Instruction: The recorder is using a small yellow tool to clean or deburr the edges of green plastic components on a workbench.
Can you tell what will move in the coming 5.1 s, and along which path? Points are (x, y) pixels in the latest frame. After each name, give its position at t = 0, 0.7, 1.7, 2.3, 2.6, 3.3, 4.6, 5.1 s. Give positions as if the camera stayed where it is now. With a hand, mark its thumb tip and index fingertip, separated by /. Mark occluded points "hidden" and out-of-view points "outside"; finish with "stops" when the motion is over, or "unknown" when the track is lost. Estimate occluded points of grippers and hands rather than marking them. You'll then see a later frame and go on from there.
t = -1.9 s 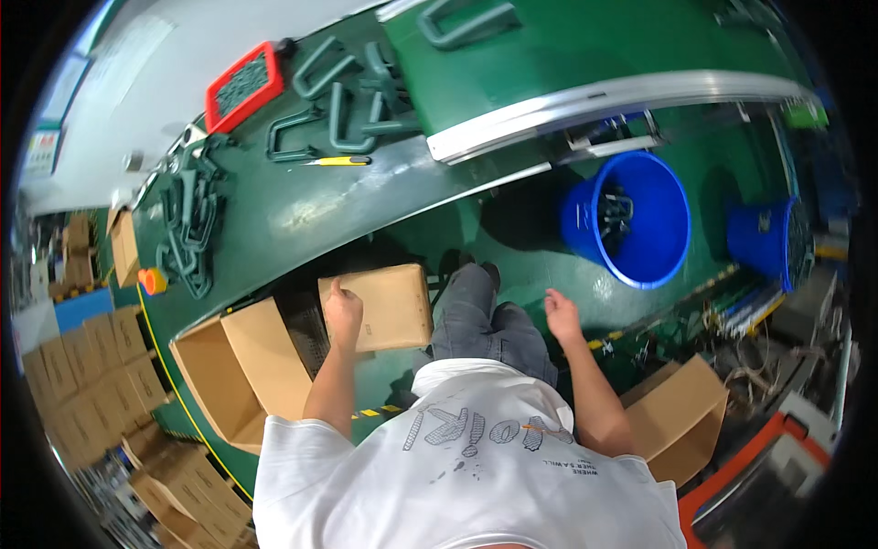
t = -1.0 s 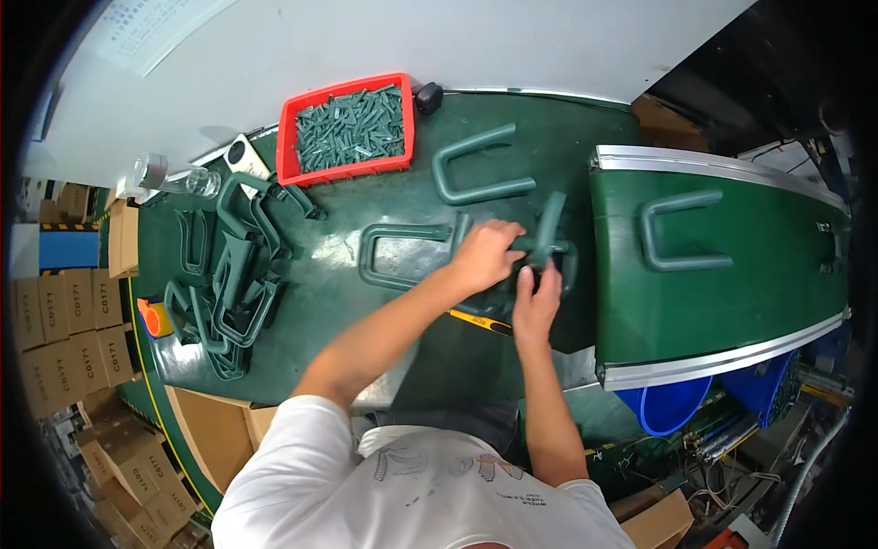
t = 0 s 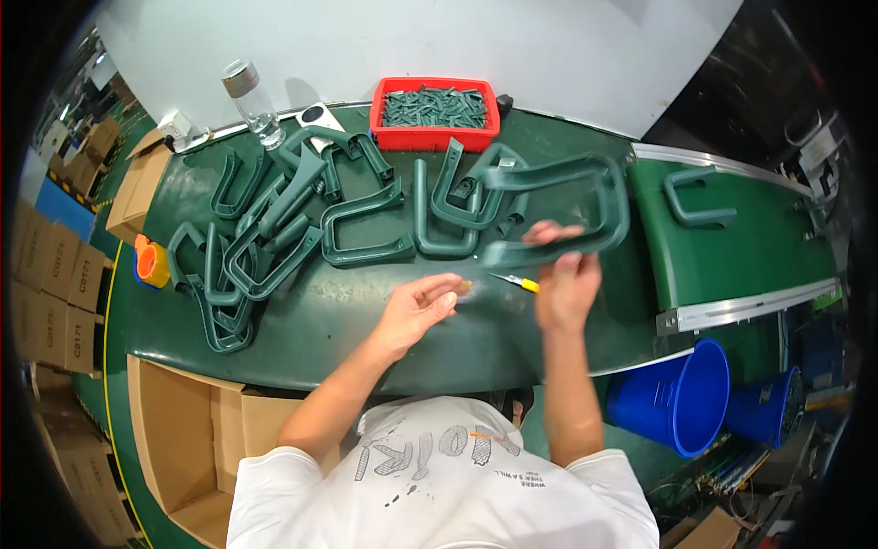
yellow utility knife: (519, 281) (519, 281) (544, 291) (472, 285) (473, 280) (474, 284) (489, 193) (457, 301)
green U-shaped plastic handle: (569, 209) (456, 314) (407, 243) (403, 259) (398, 264) (396, 265) (392, 248) (397, 301)
left hand: (454, 299)/(458, 279) (367, 298)/(390, 299) (360, 216)/(378, 214) (352, 236)/(369, 233) (352, 247)/(362, 241) (360, 258)/(367, 251) (346, 243)/(363, 234) (404, 270)/(408, 243)
right hand: (576, 256)/(553, 237) (471, 378)/(477, 325) (543, 300)/(550, 283) (426, 296)/(445, 265) (429, 288)/(446, 275) (436, 281)/(443, 274) (455, 186)/(458, 182) (423, 305)/(414, 299)

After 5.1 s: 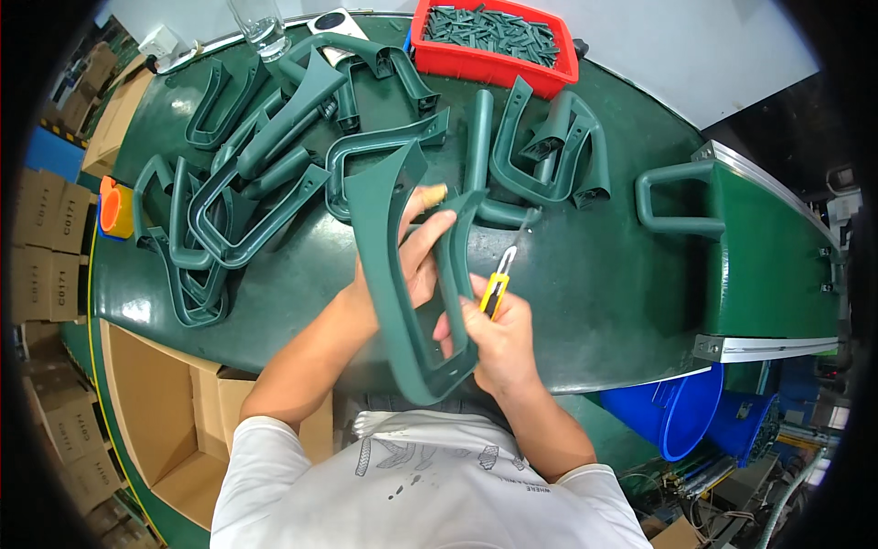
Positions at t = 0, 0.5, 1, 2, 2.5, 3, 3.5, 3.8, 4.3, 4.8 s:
yellow utility knife: (497, 288) (531, 233) (506, 252) (519, 273) (515, 271) (527, 253) (501, 292) (499, 304) (515, 286) (522, 266)
green U-shaped plastic handle: (418, 281) (365, 176) (376, 170) (359, 170) (373, 173) (387, 180) (390, 184) (386, 182) (371, 181) (374, 181)
left hand: (436, 244)/(451, 211) (439, 243)/(432, 209) (425, 247)/(433, 219) (424, 264)/(406, 221) (429, 274)/(414, 229) (439, 287)/(429, 242) (436, 290)/(425, 240) (438, 284)/(426, 242) (426, 263)/(408, 220) (431, 264)/(413, 222)
right hand: (459, 297)/(444, 284) (524, 248)/(533, 233) (497, 261)/(514, 245) (503, 280)/(514, 272) (499, 278)/(511, 271) (523, 259)/(516, 262) (507, 282)/(509, 309) (501, 295)/(508, 316) (496, 300)/(499, 281) (505, 274)/(522, 250)

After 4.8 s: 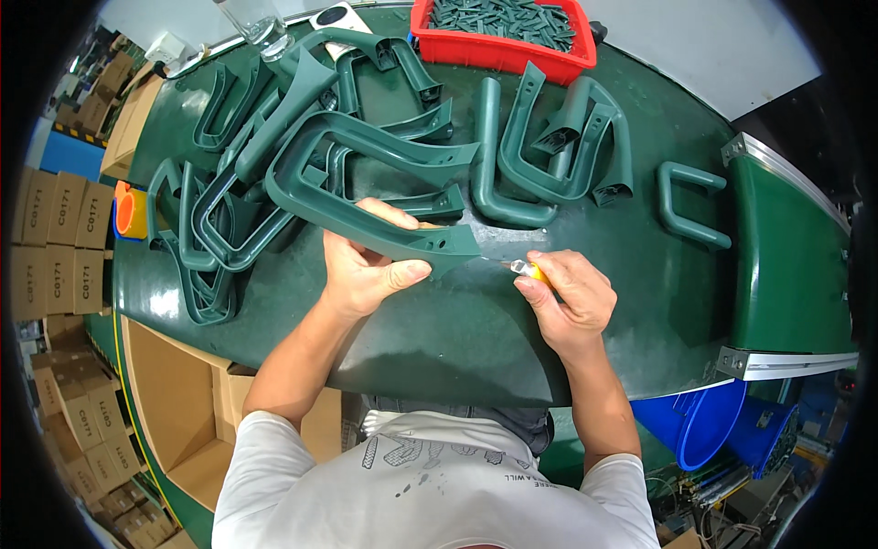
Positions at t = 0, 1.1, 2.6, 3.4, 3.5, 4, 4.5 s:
yellow utility knife: (532, 272) (532, 270) (560, 237) (582, 283) stops
green U-shaped plastic handle: (368, 183) (369, 182) (397, 213) (416, 228) (415, 228) (417, 227) (417, 219)
left hand: (429, 269)/(411, 225) (426, 270)/(409, 223) (429, 337)/(430, 279) (437, 345)/(438, 300) (437, 345)/(438, 300) (438, 342)/(439, 302) (446, 336)/(436, 284)
right hand: (514, 279)/(532, 254) (513, 279)/(532, 256) (550, 237)/(562, 225) (592, 239)/(562, 276) (589, 243)/(562, 280) (585, 246)/(560, 283) (586, 255)/(564, 283)

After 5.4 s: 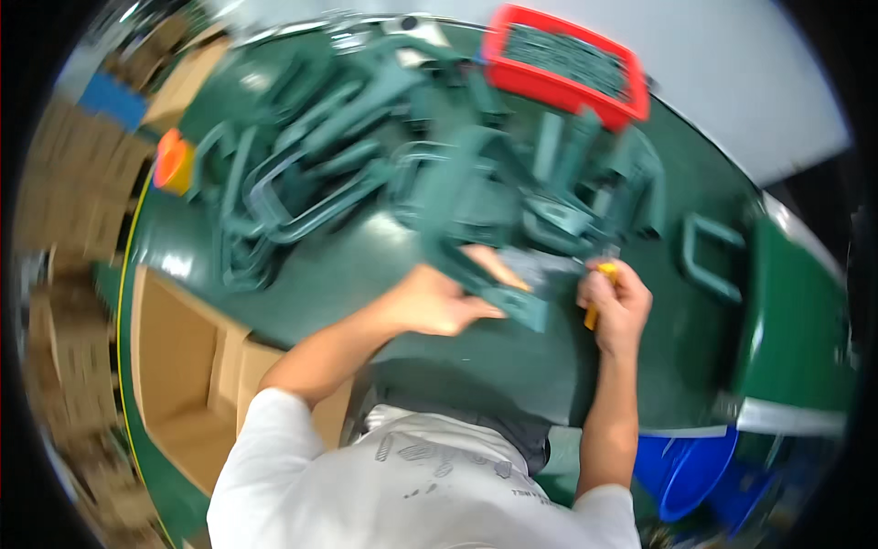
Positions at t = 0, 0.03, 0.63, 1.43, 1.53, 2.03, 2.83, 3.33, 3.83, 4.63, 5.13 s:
yellow utility knife: (599, 285) (599, 282) (618, 281) (622, 282) (627, 283) (625, 282) (593, 282) (686, 248) (727, 372) (593, 278) (596, 277)
green U-shaped plastic handle: (487, 220) (491, 232) (185, 364) (268, 357) (278, 336) (250, 343) hidden hidden hidden hidden hidden
green U-shaped plastic handle: (711, 255) (711, 255) (711, 255) (711, 255) (711, 255) (711, 255) (711, 255) (712, 257) (711, 253) (502, 222) (527, 229)
left hand: (496, 321)/(501, 287) (500, 319)/(512, 291) (217, 371)/(206, 367) (292, 367)/(291, 368) (299, 334)/(296, 342) (273, 336)/(284, 336) (325, 431)/(316, 406) (293, 335)/(293, 336) (589, 350)/(597, 317) (472, 201)/(476, 219) (508, 243)/(509, 259)
right hand: (594, 270)/(585, 266) (596, 269)/(588, 264) (627, 249)/(610, 243) (632, 250)/(613, 244) (638, 250)/(619, 244) (636, 251)/(617, 244) (586, 260)/(578, 254) (682, 252)/(699, 246) (728, 339)/(729, 310) (552, 265)/(565, 247) (562, 252)/(560, 250)

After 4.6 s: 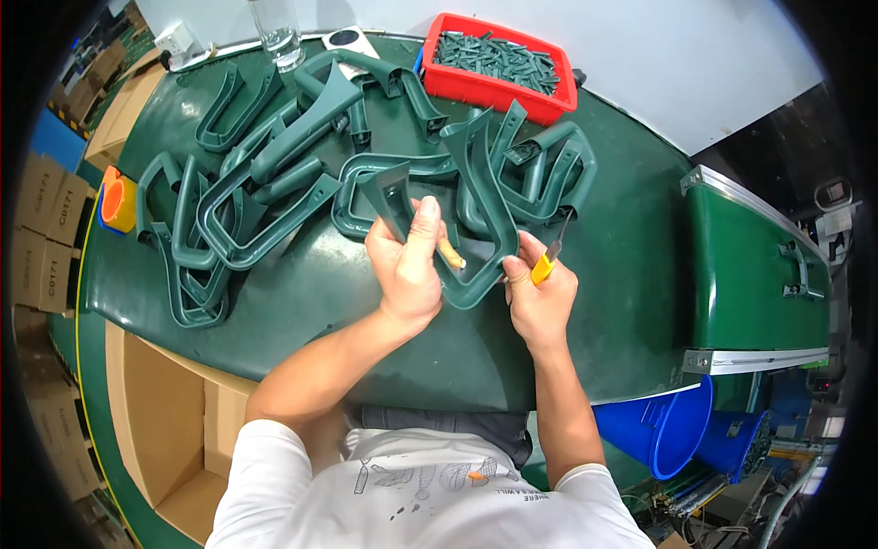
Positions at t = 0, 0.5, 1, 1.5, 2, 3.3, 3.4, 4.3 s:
yellow utility knife: (546, 262) (549, 261) (541, 267) (656, 151) (543, 256) (521, 249) (521, 249) (531, 248)
green U-shaped plastic handle: (453, 220) (478, 223) (515, 244) (449, 209) (502, 200) (439, 148) stops
left hand: (425, 201)/(429, 219) (466, 236)/(468, 252) (473, 261)/(464, 268) (409, 186)/(414, 206) (450, 195)/(453, 151) (479, 251)/(468, 214) (479, 251)/(467, 215) (476, 257)/(477, 221)
right hand: (505, 255)/(515, 237) (513, 242)/(511, 240) (507, 260)/(505, 273) (635, 119)/(623, 111) (504, 248)/(489, 248) (518, 255)/(529, 242) (519, 255)/(529, 243) (526, 254)/(534, 240)

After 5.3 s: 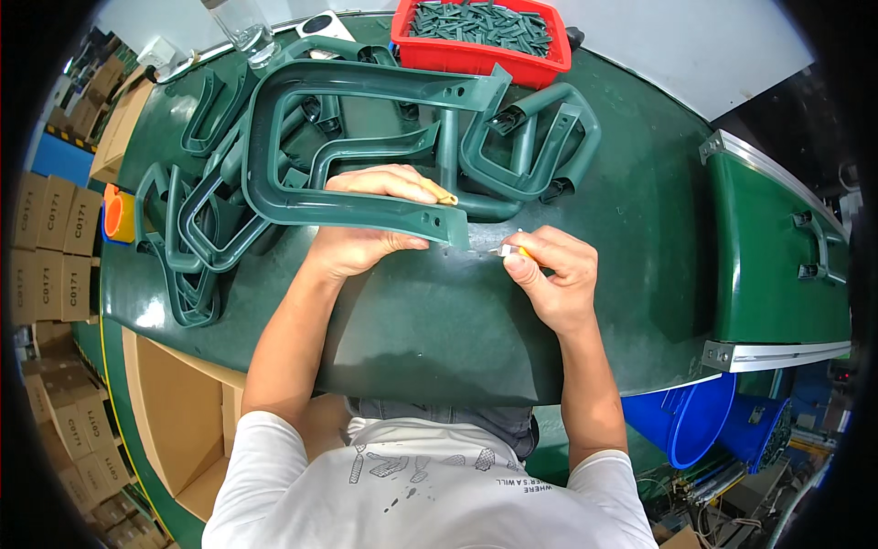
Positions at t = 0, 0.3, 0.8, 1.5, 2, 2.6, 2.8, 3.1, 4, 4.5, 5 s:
yellow utility knife: (514, 251) (516, 248) (520, 246) (502, 273) (518, 257) (529, 247) (529, 247) (530, 245) (557, 213) (575, 212) (577, 257)
green U-shaped plastic handle: (357, 144) (371, 152) (375, 156) (373, 155) (358, 145) (365, 150) (365, 150) (366, 151) (408, 177) (411, 192) (419, 194)
left hand: (434, 259)/(434, 200) (438, 268)/(445, 213) (442, 281)/(449, 221) (438, 281)/(446, 223) (427, 243)/(429, 191) (432, 245)/(435, 190) (431, 246)/(434, 191) (432, 247)/(434, 196) (446, 313)/(461, 252) (449, 328)/(464, 269) (437, 332)/(461, 276)
right hand: (501, 258)/(507, 243) (504, 254)/(510, 239) (521, 245)/(513, 258) (500, 271)/(501, 276) (496, 269)/(504, 240) (506, 252)/(523, 229) (506, 252)/(523, 229) (508, 249)/(525, 227) (544, 218)/(554, 203) (559, 208)/(572, 198) (591, 208)/(556, 232)

